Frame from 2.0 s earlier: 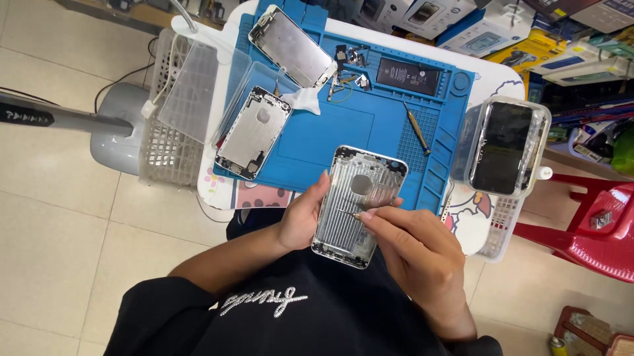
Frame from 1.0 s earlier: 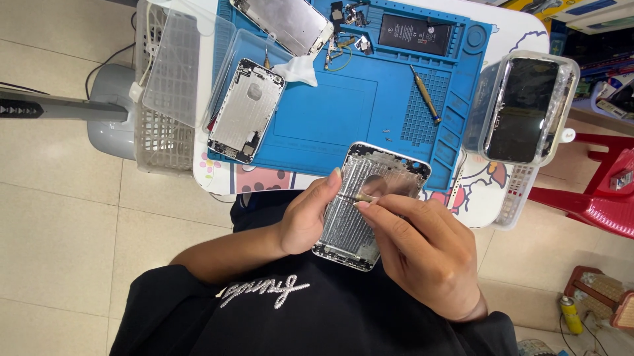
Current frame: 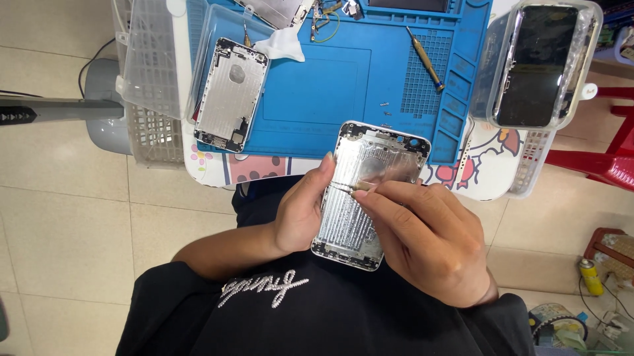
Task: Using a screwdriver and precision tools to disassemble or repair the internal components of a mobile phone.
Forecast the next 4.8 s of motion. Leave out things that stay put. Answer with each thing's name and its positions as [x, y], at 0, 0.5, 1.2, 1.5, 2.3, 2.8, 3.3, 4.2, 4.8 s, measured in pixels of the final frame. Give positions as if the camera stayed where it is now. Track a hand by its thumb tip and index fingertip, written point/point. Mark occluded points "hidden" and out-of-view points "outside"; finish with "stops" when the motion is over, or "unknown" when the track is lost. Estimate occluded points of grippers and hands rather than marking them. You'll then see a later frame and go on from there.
silver phone back housing: [369, 195] [367, 193] [357, 187] [355, 184] [351, 182] [350, 182] [351, 185] [330, 178] [318, 180]
gold precision screwdriver: [361, 193] [361, 192] [350, 193] [353, 190] [344, 191] [342, 189] [344, 192] [379, 185] [408, 98]
left hand: [323, 159]/[366, 171] [322, 156]/[368, 165] [309, 152]/[361, 162] [312, 152]/[362, 165] [306, 154]/[356, 161] [303, 154]/[354, 158] [301, 156]/[351, 156] [289, 148]/[356, 145] [277, 149]/[347, 151]
right hand: [373, 207]/[363, 189] [373, 206]/[361, 186] [364, 203]/[354, 181] [372, 207]/[350, 191] [359, 200]/[340, 186] [343, 200]/[340, 184] [343, 197]/[343, 179] [377, 186]/[387, 182] [401, 97]/[403, 84]

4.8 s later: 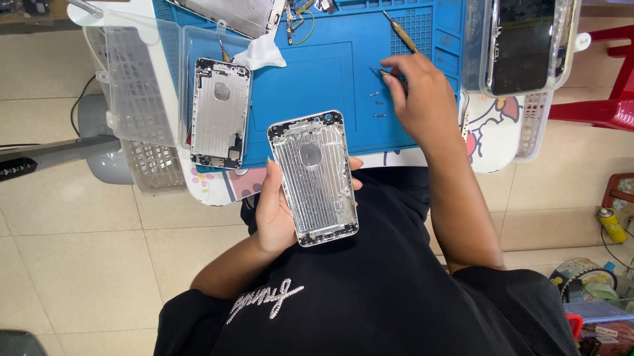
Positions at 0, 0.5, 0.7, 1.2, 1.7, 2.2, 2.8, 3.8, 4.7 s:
silver phone back housing: [313, 178] [311, 173] [313, 175] [312, 174] [318, 173] [323, 176] [323, 177] [324, 179] [329, 179]
gold precision screwdriver: [394, 77] [390, 81] [391, 81] [394, 82] [368, 189] [327, 194] stops
left hand: [266, 154]/[338, 143] [262, 152]/[334, 139] [264, 154]/[334, 140] [262, 151]/[330, 138] [271, 150]/[339, 138] [273, 152]/[342, 142] [275, 162]/[318, 148] [277, 164]/[316, 150] [281, 162]/[323, 157]
right hand: [387, 77]/[387, 63] [384, 78]/[375, 69] [386, 85]/[371, 65] [387, 79]/[388, 48] [357, 195]/[358, 173] [332, 202]/[330, 183] [329, 202]/[331, 183] [334, 205]/[329, 184] [337, 205]/[336, 186]

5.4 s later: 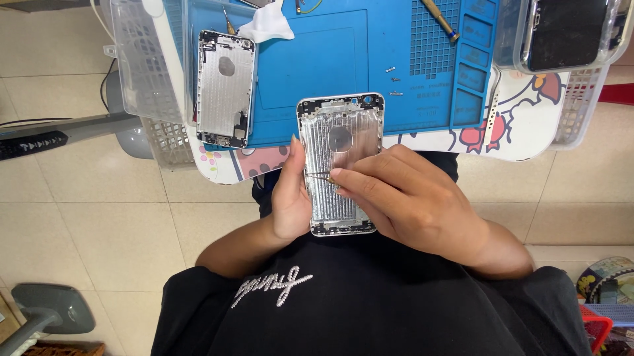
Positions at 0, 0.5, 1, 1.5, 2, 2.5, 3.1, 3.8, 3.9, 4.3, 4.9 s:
right hand: [346, 194]/[337, 173] [338, 191]/[340, 171] [349, 192]/[338, 173] [349, 193]/[339, 178] [346, 197]/[338, 177] [339, 197]/[336, 178] [337, 194]/[331, 172] [338, 191]/[328, 176] [342, 188]/[328, 177] [336, 190]/[327, 170] [350, 190]/[324, 178]

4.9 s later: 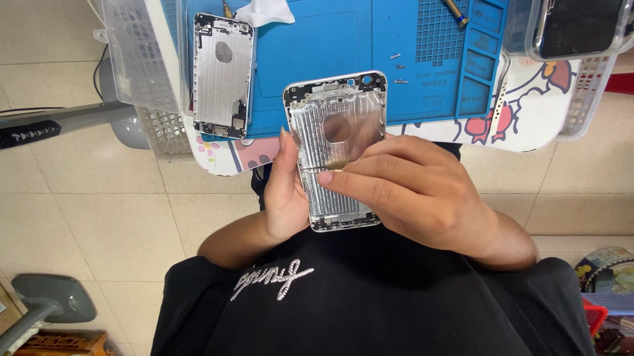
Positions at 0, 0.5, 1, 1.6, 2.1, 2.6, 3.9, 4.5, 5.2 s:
silver phone back housing: [339, 151] [340, 153] [329, 149] [324, 152] [321, 153] [320, 152] [325, 151] [324, 153] [338, 151]
gold precision screwdriver: [331, 171] [364, 165] [475, 102] [433, 42] [425, 45] hidden hidden hidden [396, 169]
left hand: [282, 134]/[335, 130] [286, 132]/[351, 124] [298, 135]/[356, 114] [290, 136]/[347, 113] [288, 139]/[344, 116] [283, 141]/[340, 112] [290, 137]/[346, 112] [290, 137]/[346, 115] [285, 127]/[343, 118]
right hand: [353, 186]/[327, 173] [373, 175]/[354, 170] [454, 92]/[473, 76] [422, 37]/[424, 21] [424, 44]/[408, 22] [426, 55]/[400, 17] [429, 63]/[406, 15] [430, 51]/[411, 14] [357, 169]/[356, 148]

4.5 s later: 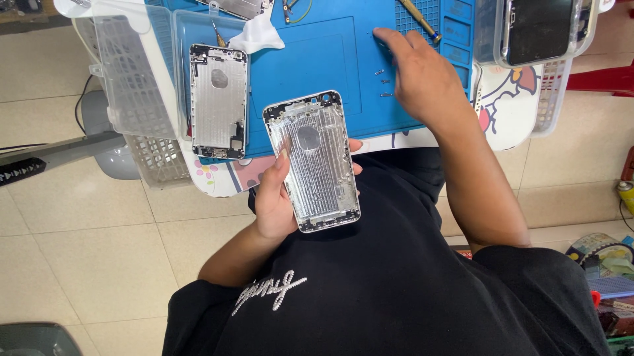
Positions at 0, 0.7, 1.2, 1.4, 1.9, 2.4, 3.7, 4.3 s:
silver phone back housing: [314, 161] [326, 159] [336, 158] [341, 159] [341, 157] [337, 153] [338, 148] [342, 147]
gold precision screwdriver: hidden [382, 170] [347, 194] [351, 190] [356, 190] hidden hidden hidden
left hand: [280, 149]/[331, 125] [274, 140]/[329, 128] [292, 135]/[356, 125] [300, 135]/[356, 127] [300, 131]/[360, 124] [298, 129]/[354, 119] [300, 123]/[356, 114] [304, 128]/[344, 119]
right hand: [402, 62]/[381, 30] [347, 173]/[344, 154] [348, 198]/[346, 186] [349, 199]/[354, 186] [356, 198]/[352, 180] [359, 186]/[350, 174] [352, 180]/[346, 166] [360, 161]/[349, 153]

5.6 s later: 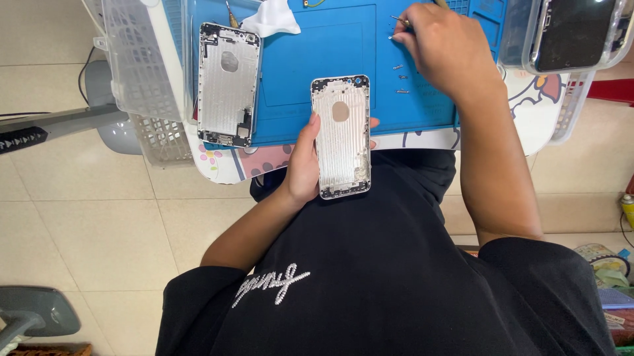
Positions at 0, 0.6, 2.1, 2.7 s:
silver phone back housing: [342, 136] [342, 137] [374, 153] [371, 152]
gold precision screwdriver: hidden [421, 11] [368, 182] [366, 182]
left hand: [312, 111]/[357, 101] [313, 111]/[360, 105] [314, 136]/[384, 139] [313, 132]/[394, 138]
right hand: [401, 35]/[411, 33] [411, 24]/[415, 14] [387, 187]/[372, 175] [377, 191]/[369, 177]

